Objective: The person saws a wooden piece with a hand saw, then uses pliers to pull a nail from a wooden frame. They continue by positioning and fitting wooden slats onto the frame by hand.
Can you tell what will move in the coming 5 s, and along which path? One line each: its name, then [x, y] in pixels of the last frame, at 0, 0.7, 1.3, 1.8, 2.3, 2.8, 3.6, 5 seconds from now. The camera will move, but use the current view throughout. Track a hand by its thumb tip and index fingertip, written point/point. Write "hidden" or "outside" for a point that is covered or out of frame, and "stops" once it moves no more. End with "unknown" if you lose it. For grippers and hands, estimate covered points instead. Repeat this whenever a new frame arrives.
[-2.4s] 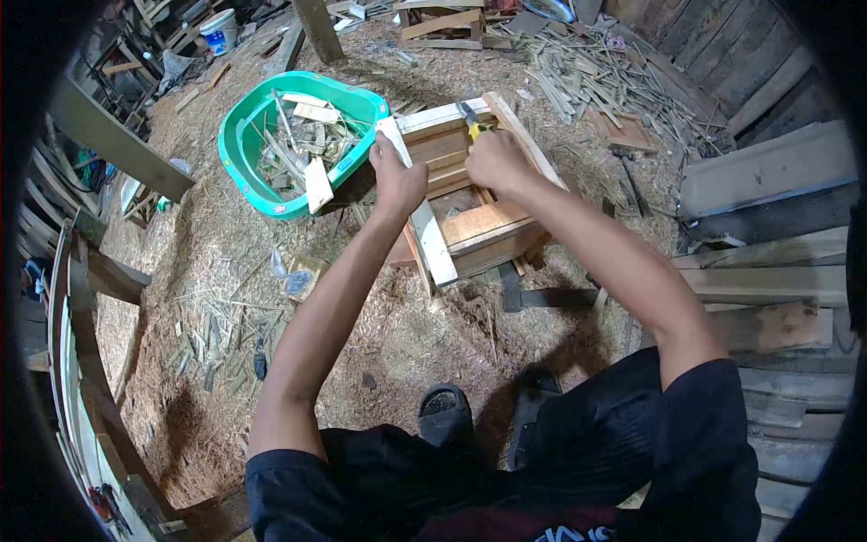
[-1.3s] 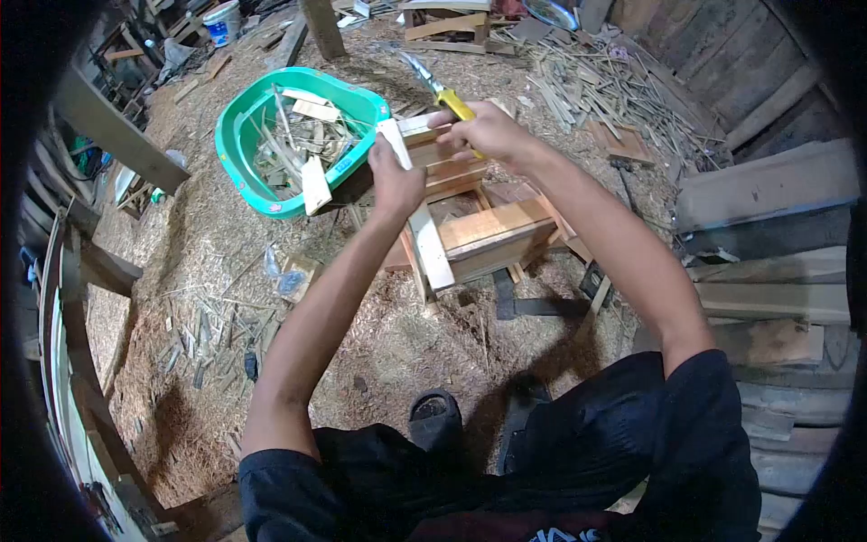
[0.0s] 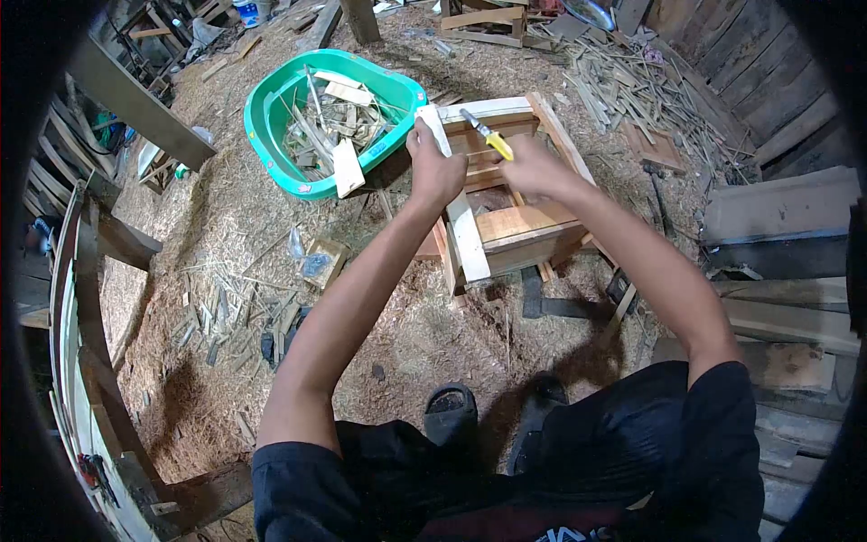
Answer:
yellow-handled pliers: [490, 137] [480, 135] [511, 114] [659, 238] [589, 324] stops
short pale wooden slat: [622, 308] [622, 308] [622, 308] [622, 308] [622, 308] [621, 283] [496, 154] [469, 175]
left hand: [456, 159]/[412, 117] [458, 158]/[414, 117] [459, 153]/[418, 115] [601, 304]/[616, 283] [578, 319]/[578, 303] [587, 317]/[591, 299] [421, 133]/[414, 143] [448, 161]/[460, 168]
right hand: [507, 168]/[503, 168] [502, 167]/[488, 167] [521, 149]/[498, 135] [635, 257]/[636, 250] [597, 326]/[607, 312] [612, 310]/[617, 312] [495, 151]/[492, 147] [469, 171]/[465, 169]

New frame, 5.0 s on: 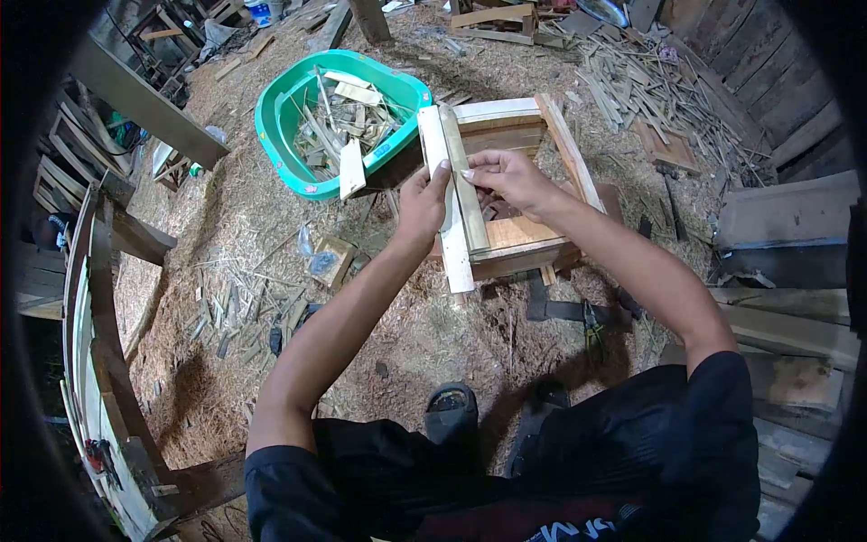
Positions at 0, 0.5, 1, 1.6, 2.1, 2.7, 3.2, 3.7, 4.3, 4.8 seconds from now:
short pale wooden slat: [463, 179] [462, 179] [462, 178] [537, 158] [546, 151] [561, 160] [561, 164] [565, 157] [562, 162] [568, 164]
left hand: [445, 164]/[458, 170] [443, 162]/[457, 169] [444, 162]/[458, 167] [444, 147]/[426, 139] [495, 165]/[487, 125] unknown
right hand: [465, 174]/[462, 172] [462, 173]/[460, 173] [460, 176]/[451, 168] [534, 158]/[545, 146] [540, 185]/[560, 166] [578, 177]/[584, 166] [581, 176]/[583, 163] [570, 226]/[567, 180] [592, 225]/[572, 170] [592, 204]/[569, 179]

